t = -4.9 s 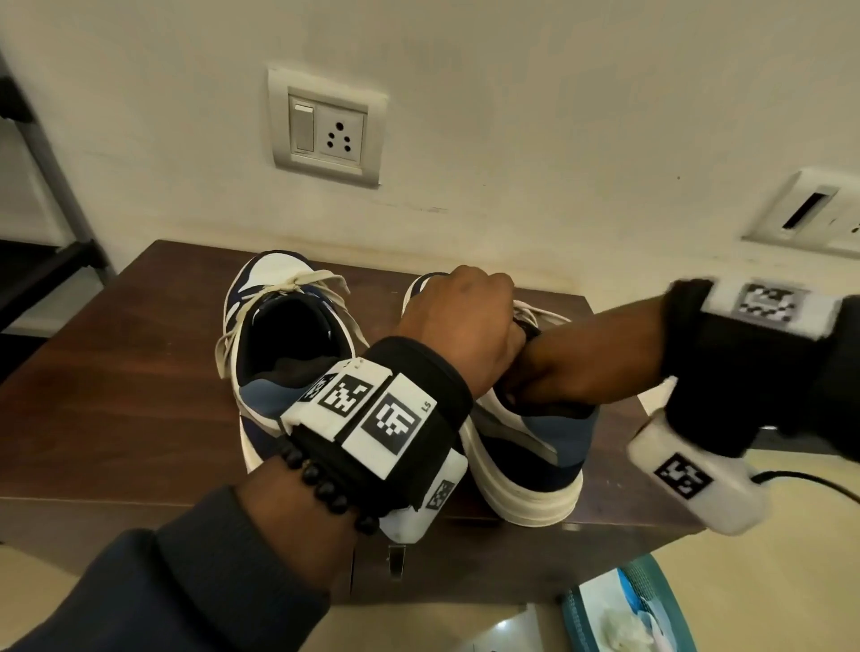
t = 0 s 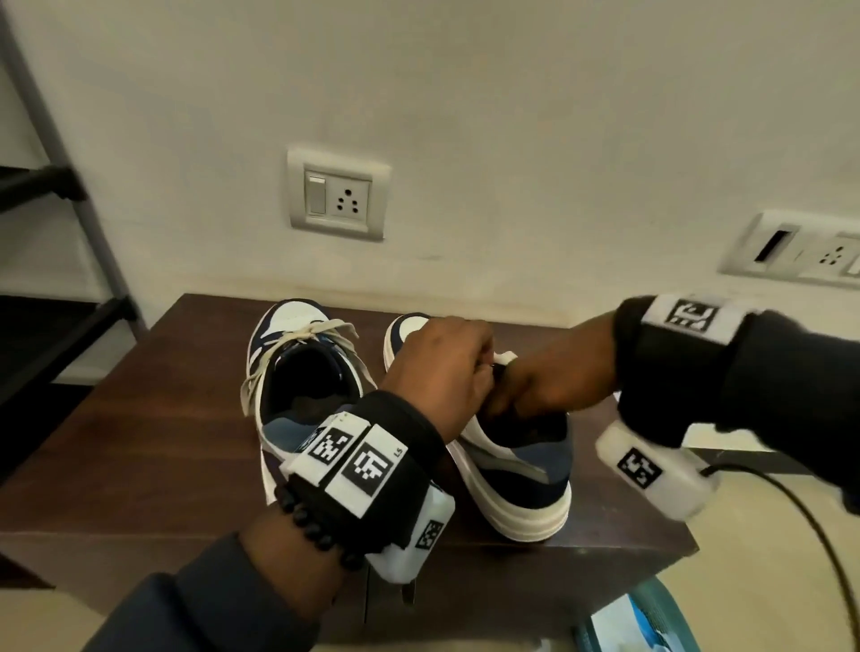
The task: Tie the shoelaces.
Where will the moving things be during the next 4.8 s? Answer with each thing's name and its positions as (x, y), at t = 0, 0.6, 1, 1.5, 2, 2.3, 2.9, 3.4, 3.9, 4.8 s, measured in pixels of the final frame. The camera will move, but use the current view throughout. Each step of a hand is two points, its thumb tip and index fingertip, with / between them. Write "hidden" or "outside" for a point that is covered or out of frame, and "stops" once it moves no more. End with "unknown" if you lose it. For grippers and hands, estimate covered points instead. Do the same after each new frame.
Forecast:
blue and white sneaker: (490, 430) (499, 428) (499, 428) (499, 428) (499, 428) (499, 428) (499, 428) (499, 428) (509, 429) (507, 432)
left hand: (488, 357)/(489, 354) (418, 327)/(429, 332) (382, 371)/(379, 366) (461, 364)/(477, 341) (481, 259)/(492, 260) (445, 295)/(460, 295) (468, 351)/(455, 352) (463, 349)/(470, 336) (529, 422)/(484, 356) (480, 379)/(470, 365)
right hand: (517, 410)/(505, 432) (562, 314)/(538, 325) (539, 337)/(524, 332) (519, 354)/(526, 357) (475, 340)/(477, 347) (487, 318)/(481, 317) (529, 317)/(517, 324) (506, 361)/(497, 355) (514, 395)/(502, 359) (528, 400)/(529, 391)

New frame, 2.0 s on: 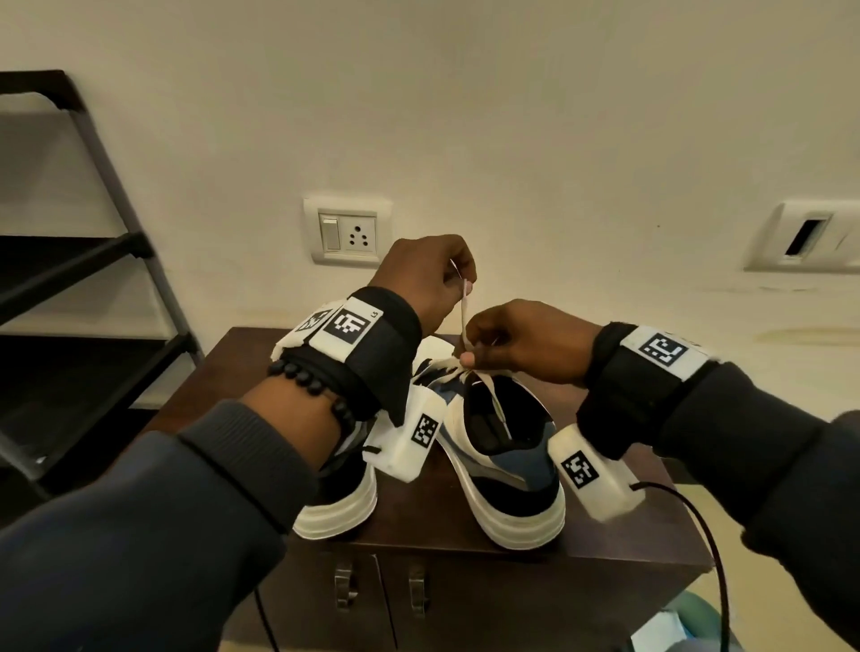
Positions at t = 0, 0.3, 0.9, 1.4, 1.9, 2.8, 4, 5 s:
blue and white sneaker: (490, 437) (490, 437) (490, 437) (490, 437) (499, 439) (500, 442) (517, 439) (502, 436)
left hand: (462, 281)/(473, 281) (434, 315)/(449, 314) (459, 366)/(449, 367) (454, 364)/(464, 352) (515, 431)/(475, 370) (472, 391)/(466, 379) (535, 400)/(531, 369) (421, 377)/(393, 369)
right hand: (461, 355)/(466, 362) (471, 334)/(465, 334) (516, 331)/(504, 338) (494, 373)/(491, 368) (503, 406)/(490, 372) (518, 411)/(517, 401) (540, 421)/(537, 388) (517, 366)/(530, 373)

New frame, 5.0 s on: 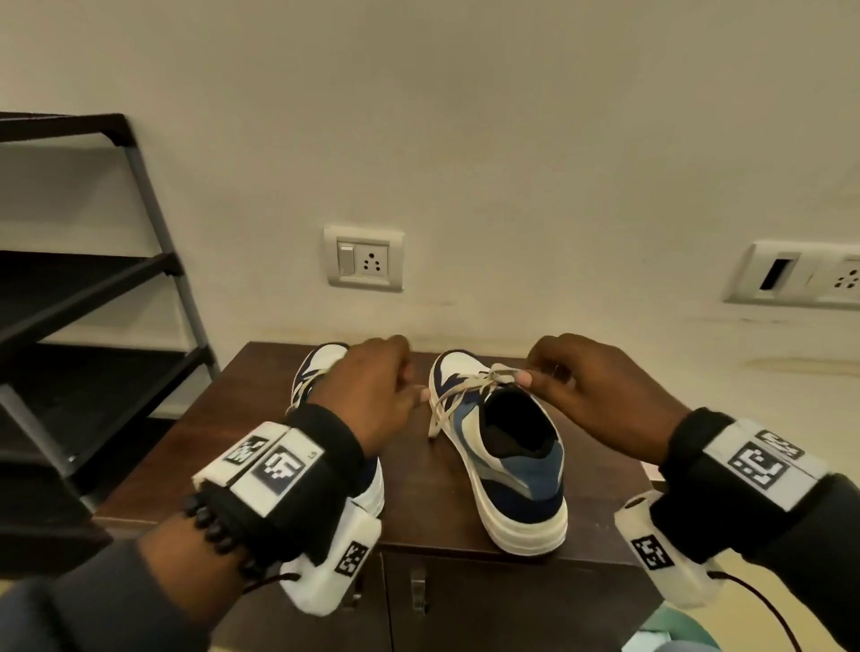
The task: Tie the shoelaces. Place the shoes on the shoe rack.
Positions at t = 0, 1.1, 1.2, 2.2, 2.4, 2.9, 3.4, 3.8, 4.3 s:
blue and white sneaker: (327, 383) (325, 316) (327, 304) (50, 114) outside hidden hidden hidden outside
blue and white sneaker: (500, 441) (478, 383) (479, 384) (379, 256) (260, 214) outside outside outside outside
left hand: (429, 388)/(405, 380) (359, 465)/(352, 443) (368, 442)/(359, 427) (78, 352)/(97, 383) outside unknown
right hand: (514, 379)/(526, 387) (549, 552)/(525, 494) (536, 553)/(519, 496) (374, 338)/(376, 351) (239, 295)/(259, 321) outside unknown

